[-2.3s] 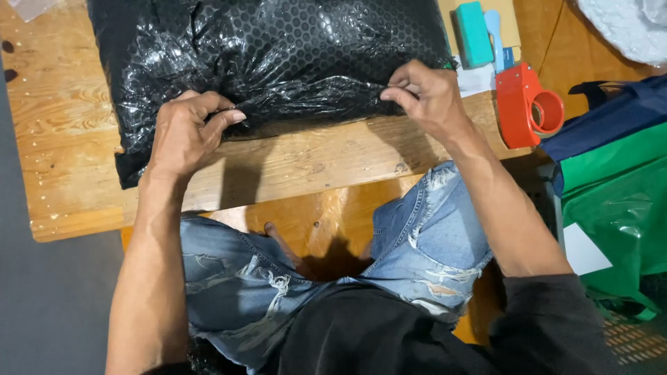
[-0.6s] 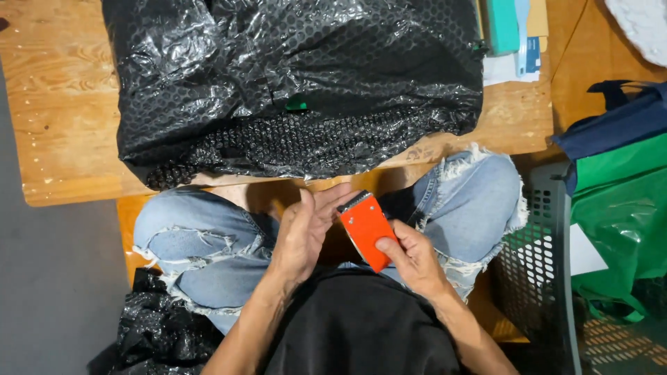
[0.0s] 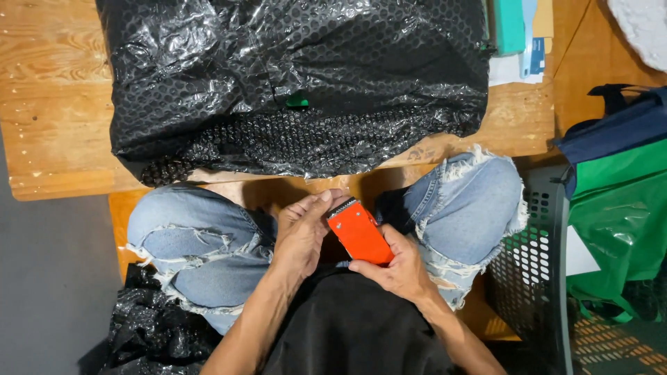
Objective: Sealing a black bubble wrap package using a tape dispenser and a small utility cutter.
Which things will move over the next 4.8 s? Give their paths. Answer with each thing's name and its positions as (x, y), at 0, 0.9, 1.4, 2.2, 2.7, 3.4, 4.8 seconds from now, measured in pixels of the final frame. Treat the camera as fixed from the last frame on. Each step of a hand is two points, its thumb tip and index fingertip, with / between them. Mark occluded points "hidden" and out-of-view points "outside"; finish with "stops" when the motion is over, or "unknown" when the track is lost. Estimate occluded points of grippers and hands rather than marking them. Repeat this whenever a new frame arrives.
black bubble wrap package: (297, 71) (297, 71) (297, 71) (297, 71) (297, 71) (297, 71) (311, 17)
red tape dispenser: (360, 233) (358, 245) (377, 220) (542, 128) stops
strip of clear tape: hidden (323, 207) (338, 201) (375, 187) (358, 188) (462, 206) (397, 47)
left hand: (330, 193)/(340, 190) (308, 187)/(308, 177) (396, 282)/(405, 267) (297, 207)/(350, 175) (291, 211)/(333, 175) (304, 169)/(303, 153) (305, 98)/(298, 64)
right hand: (353, 268)/(368, 250) (354, 278)/(372, 262) (392, 248)/(393, 251) (528, 142)/(570, 126) (372, 195)/(369, 197) (433, 204)/(463, 189) (379, 72)/(396, 55)

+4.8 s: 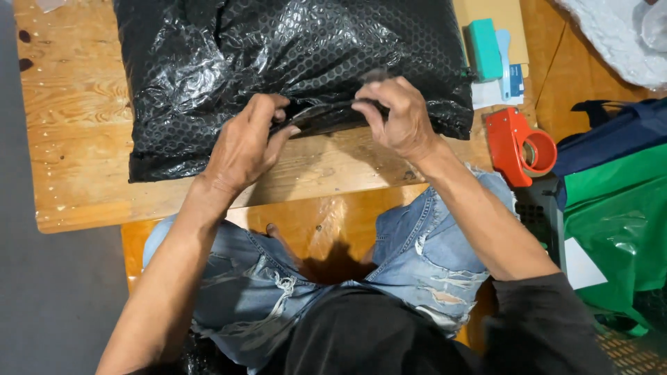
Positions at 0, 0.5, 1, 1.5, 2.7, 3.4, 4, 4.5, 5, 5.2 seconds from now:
black bubble wrap package: (294, 60) (287, 64) (289, 65) (279, 85) (291, 100) stops
strip of clear tape: (373, 79) (381, 54) (352, 115) (325, 170) (334, 217) (334, 217) (345, 212) (341, 213) (388, 189) (357, 237)
left hand: (296, 128)/(287, 100) (279, 93)/(274, 99) (284, 95)/(277, 97) (288, 173)/(293, 151) (303, 197)/(286, 172) (324, 217)/(322, 194) (275, 201)/(270, 182) (330, 223)/(322, 193) (303, 199)/(300, 183) (304, 186)/(308, 186)
right hand: (360, 102)/(372, 86) (346, 108)/(374, 64) (330, 164)/(341, 155) (341, 172)/(322, 167) (345, 217)/(337, 223) (335, 218)/(334, 224) (354, 224)/(355, 218) (352, 210)/(353, 210) (412, 184)/(412, 179) (377, 222)/(377, 221)

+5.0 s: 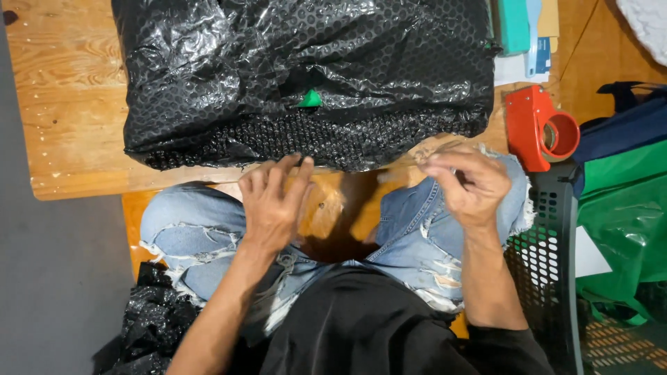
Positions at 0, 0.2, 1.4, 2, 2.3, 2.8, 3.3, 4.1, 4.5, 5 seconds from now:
black bubble wrap package: (305, 68) (312, 65) (303, 28) stops
strip of clear tape: (404, 171) (368, 219) (306, 44) (316, 32) (311, 30) (314, 24) (311, 28) (312, 38) stops
left hand: (312, 176)/(311, 159) (315, 162)/(319, 162) (292, 50)/(291, 52) (294, 49)/(293, 44) (294, 41)/(280, 30) (303, 19)/(271, 18) (292, 6)/(266, 22) (292, 7)/(263, 19) (302, 11)/(274, 3) (301, 25)/(290, 14)
right hand: (430, 167)/(431, 162) (390, 205)/(390, 203) (314, 46)/(318, 24) (312, 41)/outside (314, 32)/outside (313, 2)/outside (300, 14)/outside (288, 86)/outside (305, 56)/outside (310, 27)/outside

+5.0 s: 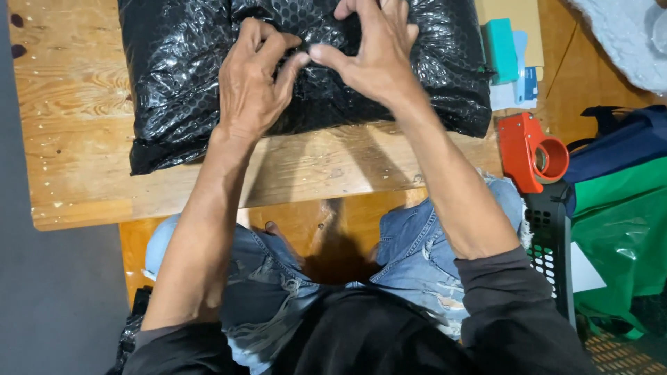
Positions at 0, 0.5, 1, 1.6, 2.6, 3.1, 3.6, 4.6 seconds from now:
left hand: (305, 53)/(295, 44) (304, 69)/(294, 40) (292, 95)/(282, 47) (388, 132)/(397, 117) (403, 99)/(406, 98) (404, 105)/(406, 106) (407, 110)/(415, 109) (434, 143)/(432, 144)
right hand: (313, 55)/(341, 22) (329, 71)/(339, 24) (352, 116)/(352, 60) (411, 130)/(423, 110) (456, 134)/(451, 105) (440, 133)/(435, 123) (458, 121)/(449, 114) (446, 114)/(493, 82)

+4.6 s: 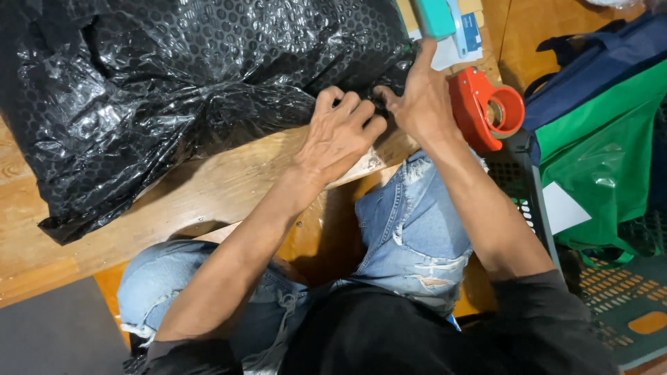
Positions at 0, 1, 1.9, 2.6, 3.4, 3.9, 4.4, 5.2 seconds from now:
black bubble wrap package: (203, 75) (211, 76) (208, 76) (212, 85) (220, 74) (228, 68) (175, 80) (167, 79)
left hand: (372, 125)/(369, 127) (370, 116)/(370, 117) (376, 74)/(365, 30) (286, 105)/(253, 55) (51, 217)/(41, 215) (66, 200)/(56, 203) (15, 224)/(8, 232) (335, 114)/(326, 116)
right hand: (384, 89)/(423, 44) (401, 88)/(419, 61) (377, 105)/(417, 59) (315, 128)/(334, 100) (154, 207)/(125, 194) (275, 117)/(295, 57) (306, 114)/(330, 43) (328, 120)/(338, 98)

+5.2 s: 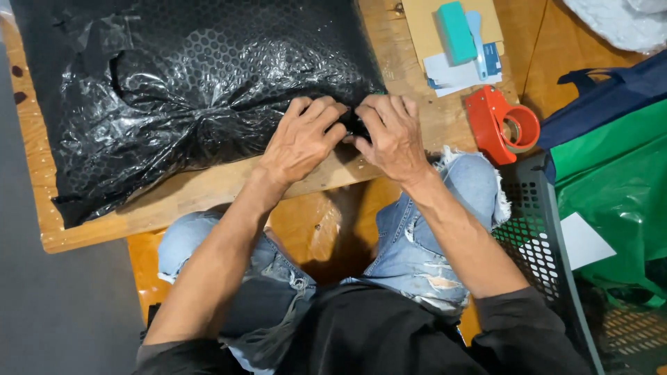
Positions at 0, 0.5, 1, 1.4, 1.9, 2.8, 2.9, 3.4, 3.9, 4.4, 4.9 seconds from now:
red tape dispenser: (500, 124) (500, 124) (500, 124) (506, 111) (385, 197) (360, 215) (362, 215) (359, 216) (357, 214) (356, 214) (370, 184)
left hand: (350, 127)/(342, 128) (341, 118)/(335, 126) (341, 114)/(335, 118) (367, 115)/(348, 110) (302, 136)/(328, 123) (320, 155)/(309, 143) (304, 143)/(306, 150) (342, 178)/(332, 158) (329, 167)/(321, 146) (329, 167)/(321, 137) (437, 279)/(446, 273)
right hand: (345, 131)/(356, 110) (340, 127)/(358, 118) (458, 98)/(469, 89) (508, 115)/(524, 122) (393, 201)/(395, 204) (364, 218)/(371, 224) (364, 218)/(371, 224) (364, 217)/(373, 227) (346, 240)/(367, 229) (346, 240)/(366, 229) (361, 204)/(372, 198)

